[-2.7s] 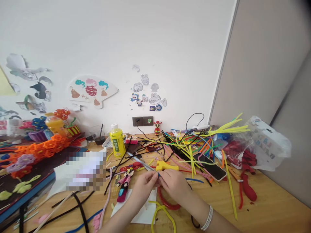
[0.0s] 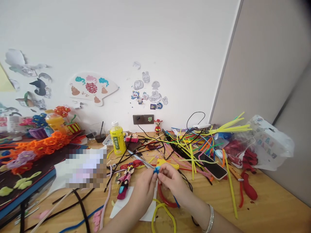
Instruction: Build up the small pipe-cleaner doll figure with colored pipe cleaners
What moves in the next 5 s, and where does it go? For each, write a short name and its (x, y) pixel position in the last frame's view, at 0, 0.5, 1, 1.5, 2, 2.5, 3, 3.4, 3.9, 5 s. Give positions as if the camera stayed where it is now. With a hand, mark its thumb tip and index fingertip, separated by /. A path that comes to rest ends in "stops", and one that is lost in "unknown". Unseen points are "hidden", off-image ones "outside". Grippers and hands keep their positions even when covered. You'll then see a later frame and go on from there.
blue pipe cleaner being coiled: (157, 170) (160, 171) (158, 172) (159, 172) (159, 172) (160, 171) (161, 175) (159, 172) (160, 172) (162, 176)
left hand: (156, 173)/(157, 181) (160, 175)/(160, 182) (159, 170)/(156, 180) (158, 177)/(160, 175) (156, 176)/(159, 180) (156, 177)/(159, 179) (161, 179)/(162, 185) (157, 176)/(161, 175) (162, 172)/(161, 186) (161, 175)/(162, 188)

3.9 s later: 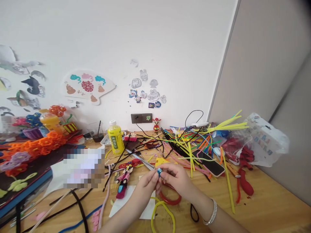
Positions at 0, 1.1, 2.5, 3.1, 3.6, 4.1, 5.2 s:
left hand: (161, 171)/(160, 185) (160, 174)/(162, 186) (158, 171)/(156, 187) (161, 177)/(161, 185) (162, 178)/(162, 187) (163, 175)/(161, 184) (163, 174)/(158, 186)
right hand: (160, 173)/(157, 171) (162, 174)/(163, 174) (162, 175)/(159, 175) (160, 174)/(158, 173) (162, 176)/(158, 176) (161, 173)/(162, 173) (157, 181)/(161, 180)

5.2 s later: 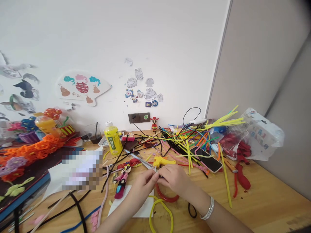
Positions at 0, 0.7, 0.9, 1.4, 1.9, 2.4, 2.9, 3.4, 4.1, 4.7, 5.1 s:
blue pipe cleaner being coiled: (158, 173) (159, 173) (159, 173) (156, 170) (159, 175) (157, 173) (156, 172) (158, 177) (157, 171) (149, 165) (143, 162)
left hand: (160, 173)/(156, 185) (159, 173)/(155, 184) (159, 173)/(156, 184) (155, 166)/(152, 178) (160, 173)/(157, 185) (156, 170)/(153, 183) (159, 173)/(157, 182) (160, 178)/(155, 189) (157, 169)/(156, 176) (144, 161)/(143, 167) (144, 160)/(146, 158)
right hand: (155, 180)/(158, 178) (157, 171)/(159, 164) (158, 172)/(155, 171) (156, 177)/(158, 180) (158, 172)/(160, 173) (159, 176)/(155, 174) (159, 176)/(155, 176) (160, 179)/(160, 185) (158, 174)/(156, 172) (164, 163)/(161, 156) (167, 161)/(163, 151)

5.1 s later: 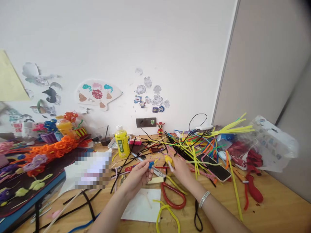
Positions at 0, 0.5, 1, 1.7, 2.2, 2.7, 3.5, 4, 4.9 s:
blue pipe cleaner being coiled: (151, 165) (152, 163) (153, 163) (153, 163) (151, 162) (145, 158) (156, 174) (161, 183) (167, 167)
yellow hot glue gun: (169, 161) (180, 157) (179, 159) (180, 160) (178, 162) (174, 168) (171, 172) (176, 170) (176, 170)
pink pipe-cleaner doll: (124, 178) (124, 178) (124, 178) (124, 178) (124, 178) (124, 178) (124, 178) (124, 178) (131, 181)
left hand: (152, 164)/(153, 161) (153, 165)/(153, 163) (153, 165)/(154, 162) (153, 165)/(154, 162) (152, 164)/(153, 161) (144, 159)/(146, 157) (155, 172)/(158, 158) (159, 181)/(166, 166) (134, 191)/(126, 193)
right hand: (174, 166)/(169, 156) (177, 158)/(174, 163) (177, 162)/(176, 170) (178, 162)/(178, 171) (178, 164)/(178, 173) (172, 170)/(171, 169) (168, 170)/(164, 168) (163, 184)/(159, 181) (171, 167)/(169, 165)

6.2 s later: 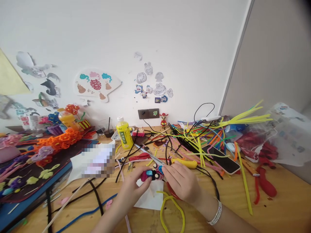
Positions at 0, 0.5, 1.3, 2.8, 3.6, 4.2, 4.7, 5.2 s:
pink pipe-cleaner doll: (153, 175) (152, 175) (151, 177) (159, 170) (156, 171) stops
left hand: (150, 177)/(153, 170) (150, 178)/(153, 171) (149, 181)/(153, 172) (158, 181)/(158, 175) (158, 180)/(158, 177) (157, 176)/(157, 177) (156, 178)/(155, 185) (156, 178)/(155, 186)
right hand: (168, 175)/(160, 171) (166, 178)/(161, 174) (164, 178)/(159, 171) (159, 173)/(156, 168) (159, 178)/(156, 172) (159, 178)/(156, 174) (162, 179)/(162, 177) (162, 178)/(161, 178)

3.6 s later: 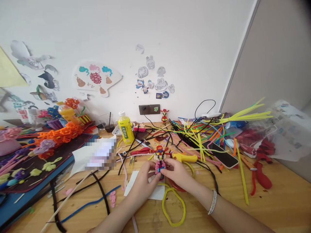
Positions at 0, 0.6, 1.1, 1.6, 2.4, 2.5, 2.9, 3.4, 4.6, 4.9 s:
left hand: (160, 173)/(159, 170) (159, 169)/(159, 170) (158, 171)/(157, 178) (158, 171)/(157, 178) (157, 174)/(156, 177) (156, 174)/(153, 178) (161, 174)/(151, 178) (164, 178)/(156, 179) (166, 178)/(162, 158) (167, 176)/(162, 161)
right hand: (161, 171)/(157, 166) (160, 171)/(157, 167) (163, 172)/(163, 170) (163, 172)/(162, 171) (163, 170)/(160, 162) (164, 169)/(162, 160) (164, 167)/(160, 160) (163, 164)/(158, 164) (165, 162)/(163, 155) (161, 171)/(161, 169)

